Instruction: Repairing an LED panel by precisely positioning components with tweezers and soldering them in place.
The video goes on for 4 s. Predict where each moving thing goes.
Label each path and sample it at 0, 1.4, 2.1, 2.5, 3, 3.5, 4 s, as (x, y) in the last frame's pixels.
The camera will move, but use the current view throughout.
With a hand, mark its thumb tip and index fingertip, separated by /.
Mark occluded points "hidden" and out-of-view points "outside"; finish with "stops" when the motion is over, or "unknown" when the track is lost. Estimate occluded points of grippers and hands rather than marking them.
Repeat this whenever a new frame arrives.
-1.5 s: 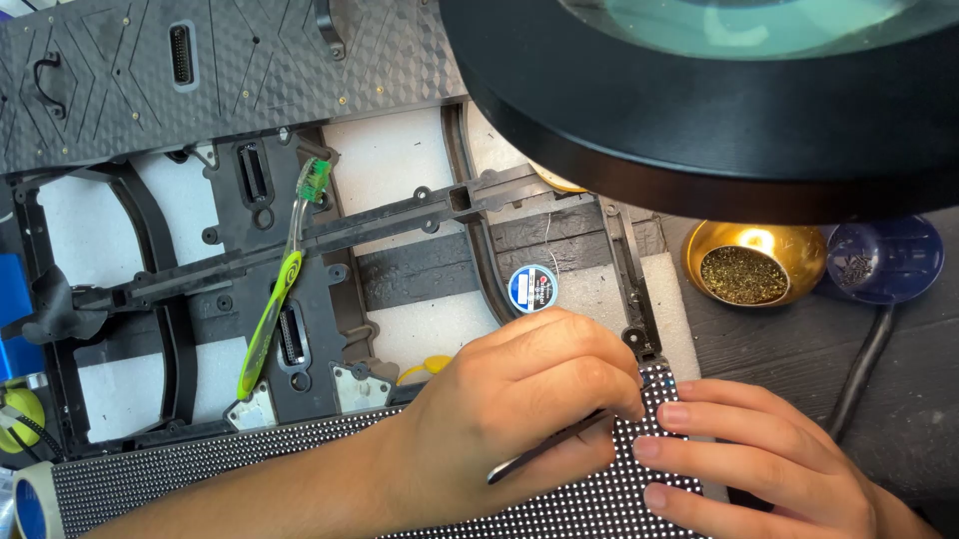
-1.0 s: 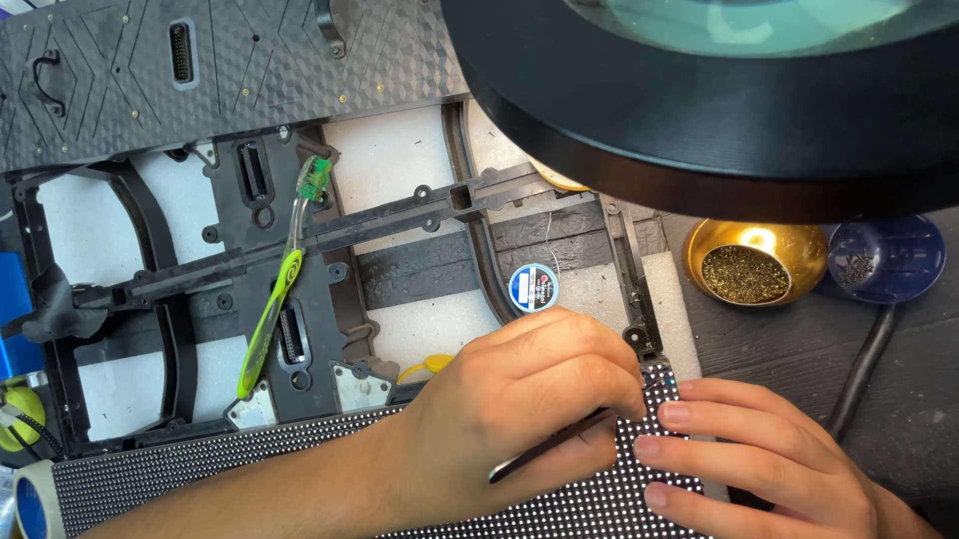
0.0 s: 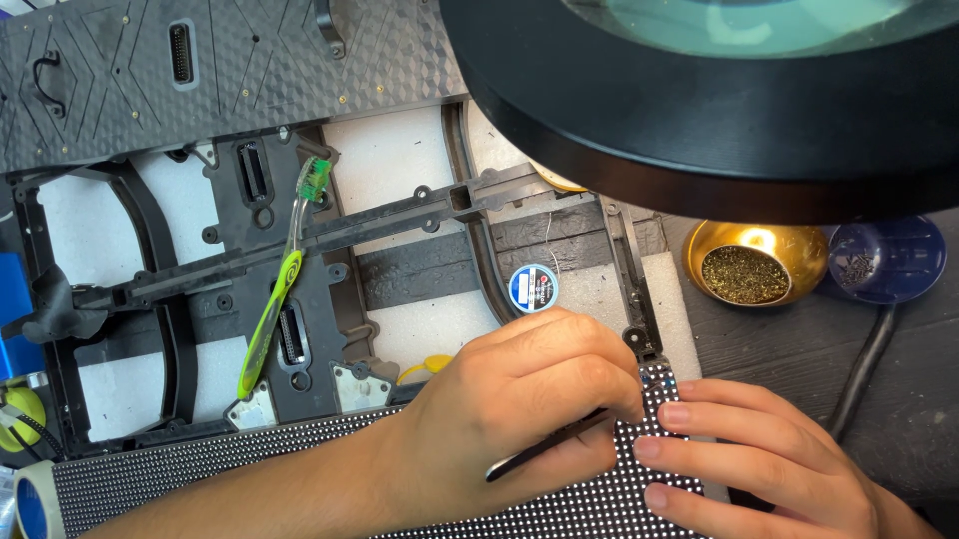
black metal tweezers: (557, 439) (554, 393) (546, 393) (559, 473) (583, 480) (607, 411) (611, 402)
left hand: (624, 426)/(633, 416) (628, 403)/(602, 390) (630, 393)/(592, 394) (644, 493)/(639, 480) (677, 514)/(681, 500) (684, 409)/(664, 400) (695, 401)/(669, 393)
right hand: (688, 521)/(650, 493) (718, 529)/(657, 497) (718, 529)/(657, 497) outside/(756, 456) (769, 502)/(757, 455) (752, 426)/(780, 391) (757, 495)/(774, 446)

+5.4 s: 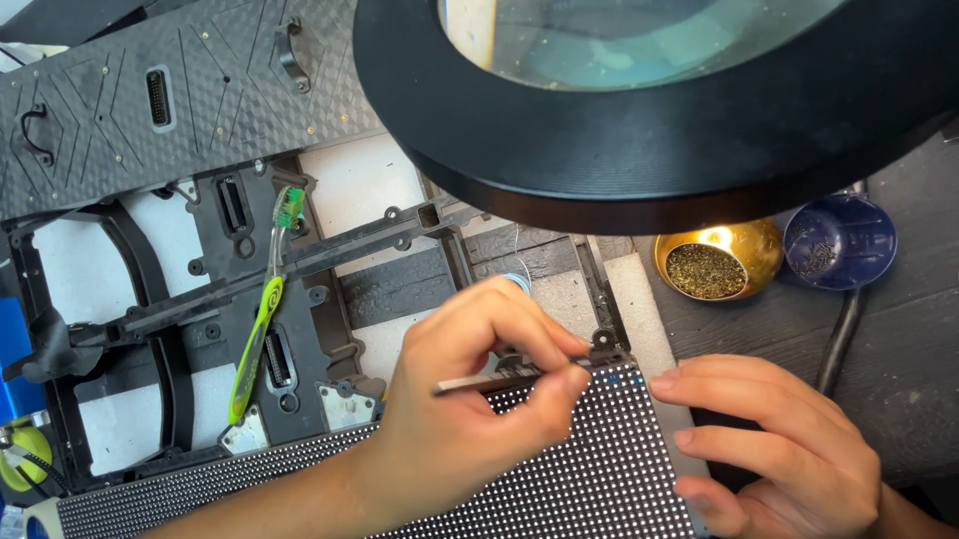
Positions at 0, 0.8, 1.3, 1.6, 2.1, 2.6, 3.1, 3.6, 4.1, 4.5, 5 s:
black metal tweezers: (517, 377) (525, 347) (420, 324) (376, 333) (298, 468) outside (535, 533) outside outside outside (524, 523)
round tub of yellow flux: hidden hidden (514, 171) (514, 171) (530, 226) (667, 405) (658, 412) (660, 427) (660, 436) (658, 442) (654, 447)
left hand: (584, 372)/(558, 371) (568, 363)/(574, 318) (451, 333)/(484, 326) (398, 345)/(429, 321) (305, 525)/(398, 434) outside (551, 521)/(574, 517) outside/(573, 535) (549, 538)/(573, 529) (559, 526)/(567, 532) (551, 517)/(549, 529)
right hand: (689, 492)/(682, 439) (708, 478)/(716, 431) (761, 497)/(772, 440) (689, 489)/(726, 409) (488, 326)/(522, 191) (595, 476)/(761, 406) (587, 446)/(738, 411) (592, 462)/(740, 423) (592, 474)/(740, 418) (585, 480)/(737, 421) (586, 472)/(749, 425)

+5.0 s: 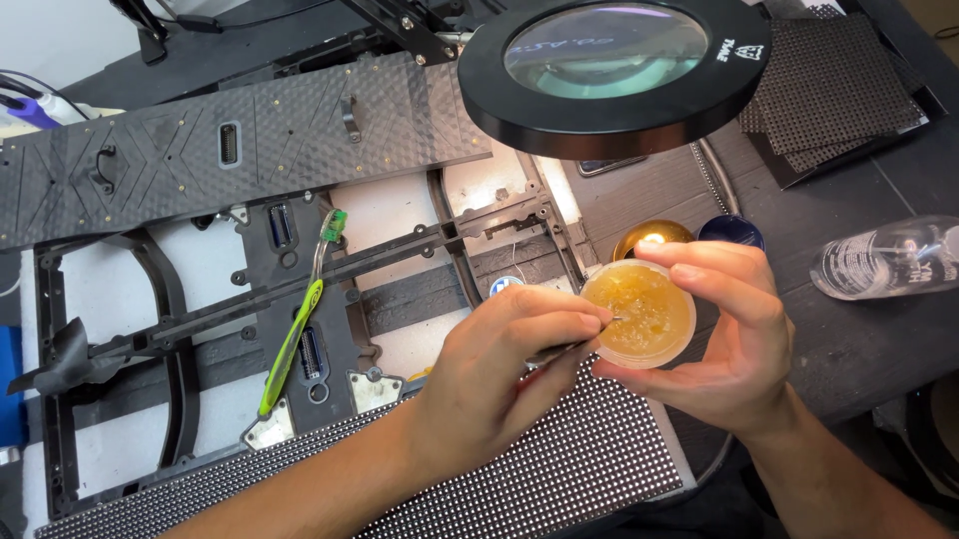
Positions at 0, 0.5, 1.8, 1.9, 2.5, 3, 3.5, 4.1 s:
black metal tweezers: (569, 344) (470, 255) (569, 330) (570, 331) (571, 326) (535, 300) (557, 316) (533, 293)
round tub of yellow flux: (637, 313) (618, 257) (530, 187) stops
left hand: (583, 350)/(589, 327) (469, 270)/(476, 259) (570, 318)/(573, 302) (574, 314)/(574, 304) (572, 314)/(570, 305) (536, 293)/(541, 278) (561, 308)/(560, 293) (545, 302)/(536, 280)
right hand: (593, 363)/(686, 275) (586, 293)/(648, 204) (699, 409)/(700, 389) (697, 411)/(701, 391) (663, 422)/(674, 394) (664, 415)/(676, 399) (720, 369)/(703, 377) (713, 328)/(684, 361)

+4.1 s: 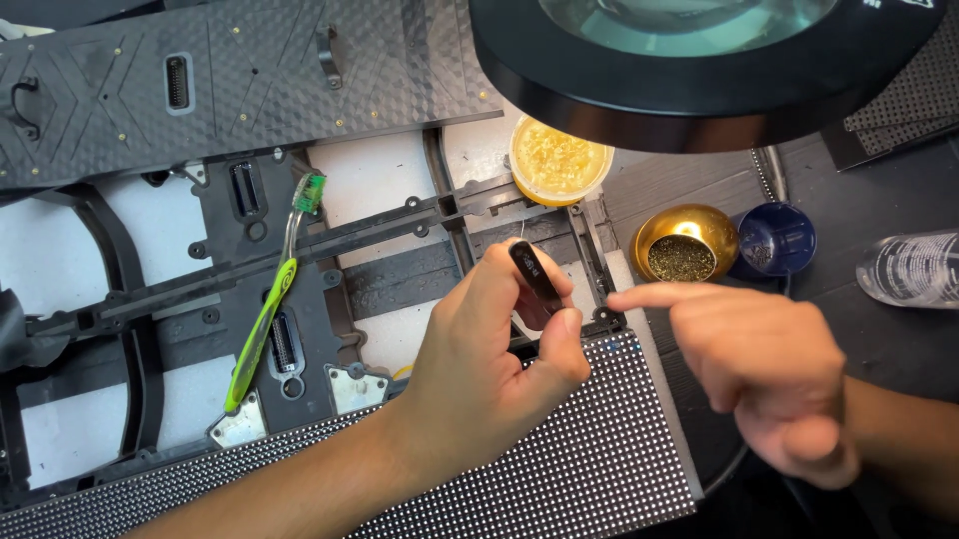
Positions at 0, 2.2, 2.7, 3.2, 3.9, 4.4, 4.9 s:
black metal tweezers: (545, 289) (487, 413) stops
small blue solder wire spool: (507, 280) (507, 280) (507, 280) (507, 280) (534, 340) (771, 301) (745, 342)
yellow and blue soldering iron: hidden outside hidden hidden outside outside (520, 425)
left hand: (568, 321)/(559, 292) outside unknown

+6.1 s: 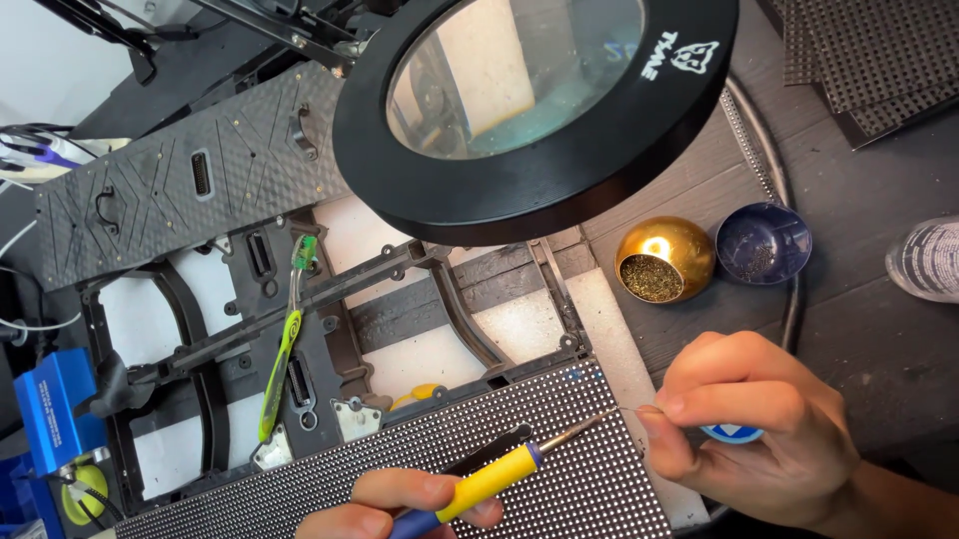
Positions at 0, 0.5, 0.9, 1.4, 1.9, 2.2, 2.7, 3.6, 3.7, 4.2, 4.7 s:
small blue solder wire spool: (731, 427) (728, 428) (728, 428) (728, 430) (731, 431) (727, 415) (699, 405) (685, 400) stops
yellow and blue soldering iron: (465, 494) (466, 492) (466, 491) (465, 490) (465, 490) (463, 492) (507, 501) (506, 488) (504, 487) (519, 506) (509, 493)
left hand: outside/(394, 517) outside/(392, 514) outside/(390, 513) (447, 537)/(385, 519) (448, 538)/(384, 520) outside/(384, 537) outside/(498, 525) (504, 530)/(504, 501) (506, 531)/(504, 498) outside/(519, 514) outside/(509, 504)
right hand: (642, 416)/(678, 403) (639, 410)/(673, 405) (640, 412)/(673, 406) (641, 413)/(667, 407) (643, 418)/(673, 405) (640, 405)/(668, 390) (612, 371)/(636, 380) (598, 368)/(595, 362) (595, 371)/(600, 363) (594, 379)/(599, 372) (592, 385)/(599, 371)

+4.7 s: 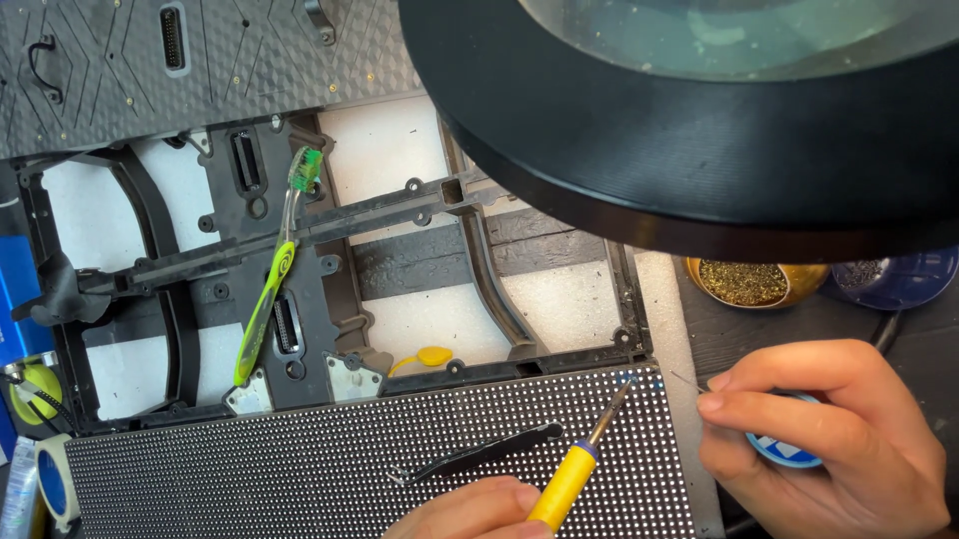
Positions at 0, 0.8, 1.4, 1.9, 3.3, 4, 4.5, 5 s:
yellow and blue soldering iron: (553, 503) (554, 504) (551, 504) (556, 503) (540, 508) (533, 508) (547, 503) (554, 502)
left hand: outside/(556, 521) outside/(553, 519) outside/(553, 523) outside/(560, 521) (534, 498)/(541, 517) (528, 530)/(527, 538) (534, 486)/(537, 526) (532, 538)/(540, 482)

